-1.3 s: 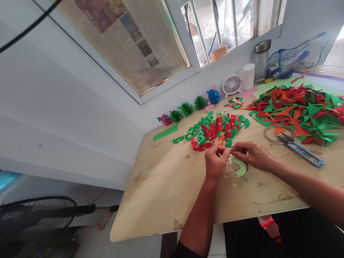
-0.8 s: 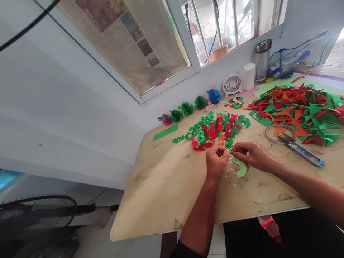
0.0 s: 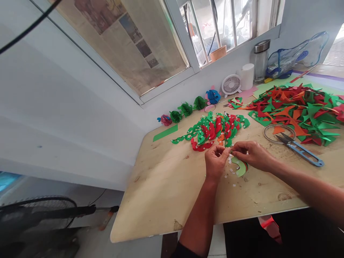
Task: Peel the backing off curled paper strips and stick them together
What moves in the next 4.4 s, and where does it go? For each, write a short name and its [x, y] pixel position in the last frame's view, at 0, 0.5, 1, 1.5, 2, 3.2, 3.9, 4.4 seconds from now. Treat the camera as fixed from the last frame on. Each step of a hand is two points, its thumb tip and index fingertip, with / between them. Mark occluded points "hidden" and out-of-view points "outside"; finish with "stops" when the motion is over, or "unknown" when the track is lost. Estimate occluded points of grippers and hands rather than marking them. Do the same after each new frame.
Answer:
layered stack of wavy green and red paper strips: [237, 160] [237, 160] [237, 155] [237, 154] [233, 152] [229, 148] stops
left hand: [231, 148]/[228, 153] [229, 149]/[228, 152] [227, 148]/[227, 149] [236, 152]/[236, 153] [231, 150]/[231, 152] [232, 149]/[230, 151] [228, 149]/[228, 149] [231, 150]/[232, 151]
right hand: [232, 153]/[233, 157] [231, 152]/[233, 157] [233, 147]/[234, 152] [233, 145]/[233, 149] [232, 146]/[232, 152] [232, 151]/[235, 155] [234, 149]/[234, 152] [233, 150]/[236, 154]

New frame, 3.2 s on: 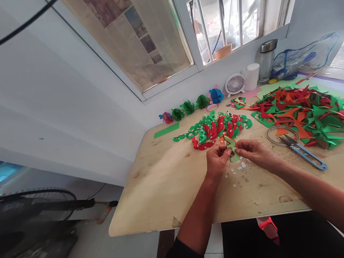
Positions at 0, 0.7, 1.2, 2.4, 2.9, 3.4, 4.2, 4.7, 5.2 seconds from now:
layered stack of wavy green and red paper strips: [231, 148] [230, 146] [232, 147] [232, 145] [226, 145] [228, 146] [233, 141] [231, 138] [230, 136]
left hand: [234, 149]/[232, 151] [230, 149]/[230, 149] [233, 150]/[233, 151] [233, 150]/[234, 151] [226, 145]/[225, 148] [227, 147]/[226, 148] [233, 148]/[233, 148] stops
right hand: [234, 151]/[236, 155] [236, 149]/[236, 152] [235, 150]/[238, 155] [236, 150]/[237, 155] [238, 147]/[239, 153] [236, 145]/[236, 150] [234, 146]/[239, 149] [237, 141]/[239, 143] [234, 150]/[236, 155]

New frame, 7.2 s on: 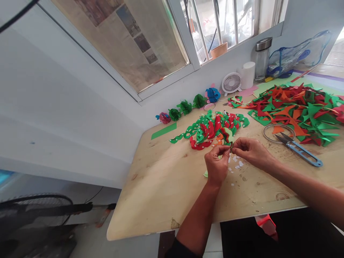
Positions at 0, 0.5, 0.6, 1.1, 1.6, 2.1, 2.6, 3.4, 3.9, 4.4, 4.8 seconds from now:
left hand: [230, 150]/[231, 148] [230, 150]/[231, 149] [230, 150]/[231, 149] [230, 150]/[232, 149] [229, 150]/[229, 148] [231, 150]/[231, 147] [224, 146]/[223, 145] [230, 149]/[229, 148] [234, 151]/[230, 144] stops
right hand: [232, 150]/[234, 152] [233, 150]/[234, 152] [232, 150]/[235, 152] [233, 150]/[235, 153] [234, 150]/[233, 152] [233, 151]/[234, 152] [234, 147]/[236, 152] [233, 142]/[234, 150] stops

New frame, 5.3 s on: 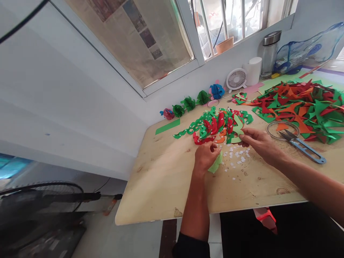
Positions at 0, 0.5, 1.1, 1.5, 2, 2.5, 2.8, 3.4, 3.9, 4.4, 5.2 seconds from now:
layered stack of wavy green and red paper strips: [238, 130] [237, 130] [236, 131] [235, 133] [229, 140] [235, 137] [237, 136] [238, 137] [231, 141] [228, 145] [231, 139]
single light green wavy paper strip: [216, 163] [211, 166] [217, 150] [210, 148] [220, 151] [221, 151] [223, 154] [223, 154] [223, 150] [222, 152] [224, 141]
left hand: [219, 150]/[218, 151] [217, 157]/[216, 155] [212, 140]/[210, 142] [208, 136]/[205, 139] [216, 136]/[216, 141] [217, 136]/[215, 141] [221, 137]/[218, 142] [221, 136]/[217, 142] [218, 135]/[216, 141] [217, 135]/[218, 140] [224, 139]/[223, 144]
right hand: [237, 135]/[242, 142] [236, 136]/[240, 143] [236, 136]/[239, 144] [235, 138]/[238, 144] [230, 145]/[232, 151] [240, 141]/[236, 140] [242, 141]/[238, 138] [244, 141]/[238, 140] [235, 145]/[229, 146] [232, 150]/[228, 156] [235, 143]/[231, 148]

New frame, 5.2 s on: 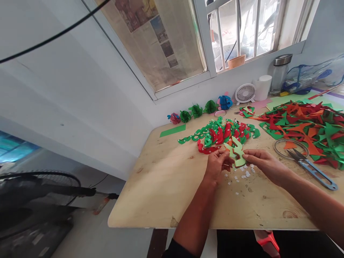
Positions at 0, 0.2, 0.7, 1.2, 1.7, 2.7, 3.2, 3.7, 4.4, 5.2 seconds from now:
single light green wavy paper strip: [231, 153] [230, 152] [235, 158] [237, 155] [237, 155] [236, 155] [239, 154] stops
left hand: [231, 151]/[229, 155] [231, 151]/[228, 156] [229, 155]/[225, 159] [235, 153]/[232, 157] [235, 151]/[230, 156] [234, 152]/[229, 154] [234, 153]/[230, 150] [238, 156]/[235, 149] stops

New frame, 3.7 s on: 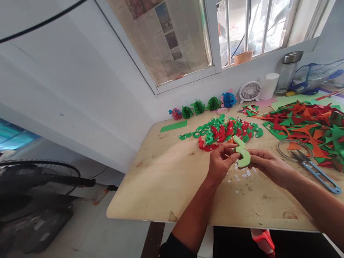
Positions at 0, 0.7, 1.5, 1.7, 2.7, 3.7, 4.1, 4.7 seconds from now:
left hand: [241, 155]/[238, 147] [241, 154]/[238, 149] [241, 154]/[238, 150] [241, 155]/[238, 150] [242, 156]/[238, 151] [243, 156]/[240, 152] [240, 153]/[237, 150] [234, 153]/[231, 141]
right hand: [244, 156]/[237, 161] [244, 156]/[238, 161] [244, 156]/[237, 159] [244, 156]/[238, 159] [248, 154]/[243, 157] [244, 157]/[238, 161] [244, 157]/[239, 162] [243, 162]/[241, 169]

